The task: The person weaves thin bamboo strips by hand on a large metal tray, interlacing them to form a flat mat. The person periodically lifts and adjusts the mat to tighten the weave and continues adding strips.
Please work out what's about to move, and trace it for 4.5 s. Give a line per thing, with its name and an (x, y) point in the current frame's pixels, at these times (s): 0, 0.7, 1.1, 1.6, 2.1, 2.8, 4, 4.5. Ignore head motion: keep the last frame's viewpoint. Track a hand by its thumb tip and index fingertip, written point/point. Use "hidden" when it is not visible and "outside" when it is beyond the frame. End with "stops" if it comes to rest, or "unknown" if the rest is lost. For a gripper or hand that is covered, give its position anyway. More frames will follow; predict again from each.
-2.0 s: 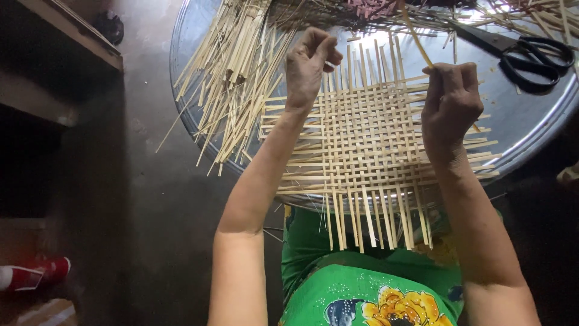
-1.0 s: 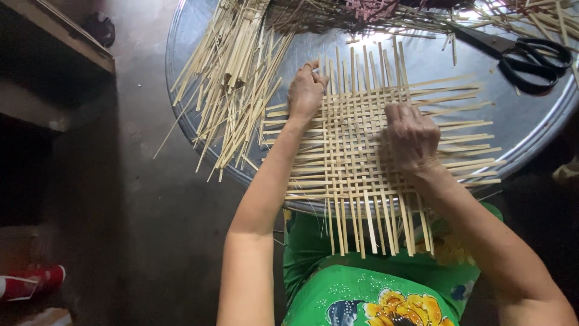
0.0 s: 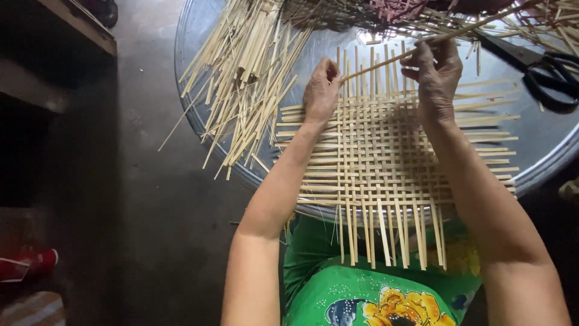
thin bamboo strip: (436, 40) (470, 25) (458, 32) (404, 38) (431, 91) (437, 68) (318, 26) (348, 28)
left hand: (343, 76)/(337, 72) (337, 67)/(338, 71) (339, 71)/(339, 69) (341, 73)/(340, 66) (339, 76)/(335, 70) (372, 85)/(371, 84) (340, 68)/(342, 64) (346, 65)/(345, 77)
right hand: (418, 43)/(421, 43) (448, 29)/(442, 32) (442, 35)/(431, 41) (420, 45)/(413, 48) (418, 87)/(423, 96) (388, 82)/(397, 79) (354, 54)/(351, 58) (356, 58)/(361, 51)

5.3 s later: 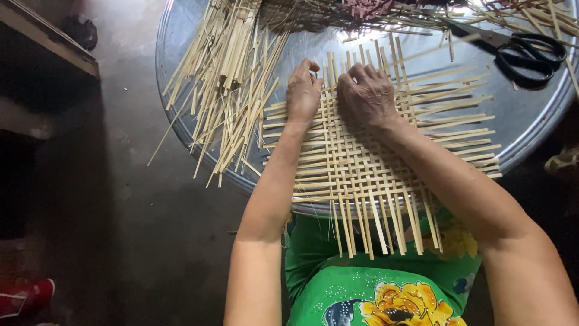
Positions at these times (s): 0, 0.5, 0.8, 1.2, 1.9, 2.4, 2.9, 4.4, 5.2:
thin bamboo strip: (405, 60) (398, 70) (395, 74) (402, 71) (392, 75) (386, 77) stops
left hand: (320, 79)/(318, 71) (326, 84)/(321, 80) (323, 73)/(322, 73) (353, 84)/(361, 69) (349, 82)/(356, 74) (355, 85)/(360, 74) (327, 76)/(331, 55) (336, 74)/(337, 57) (333, 70)/(339, 59)
right hand: (343, 80)/(347, 77) (343, 87)/(346, 88) (339, 84)/(346, 78) (368, 59)/(370, 64) (367, 78)/(370, 75) (360, 81)/(366, 78) (358, 81)/(363, 79) (361, 76)/(363, 77) (348, 86)/(352, 82)

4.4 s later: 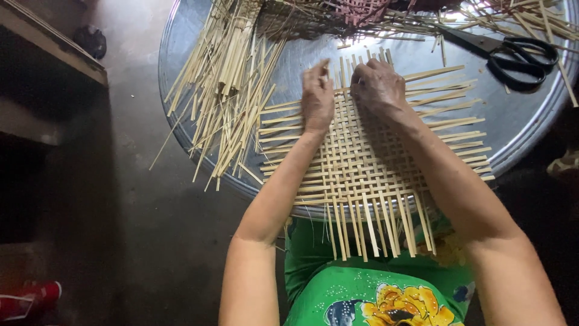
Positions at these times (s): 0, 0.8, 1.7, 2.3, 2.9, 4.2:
thin bamboo strip: (380, 82) (377, 80) (371, 81) (373, 80) (373, 79) (326, 43)
left hand: (330, 80)/(331, 63) (328, 75)/(334, 65) (327, 80)/(329, 66) (325, 80)/(317, 60) (341, 84)/(342, 75) (334, 69)/(332, 77)
right hand: (356, 81)/(358, 82) (344, 91)/(347, 87) (342, 90)/(338, 88) (339, 90)/(338, 86) (344, 88)/(344, 85) (340, 70)/(344, 77)

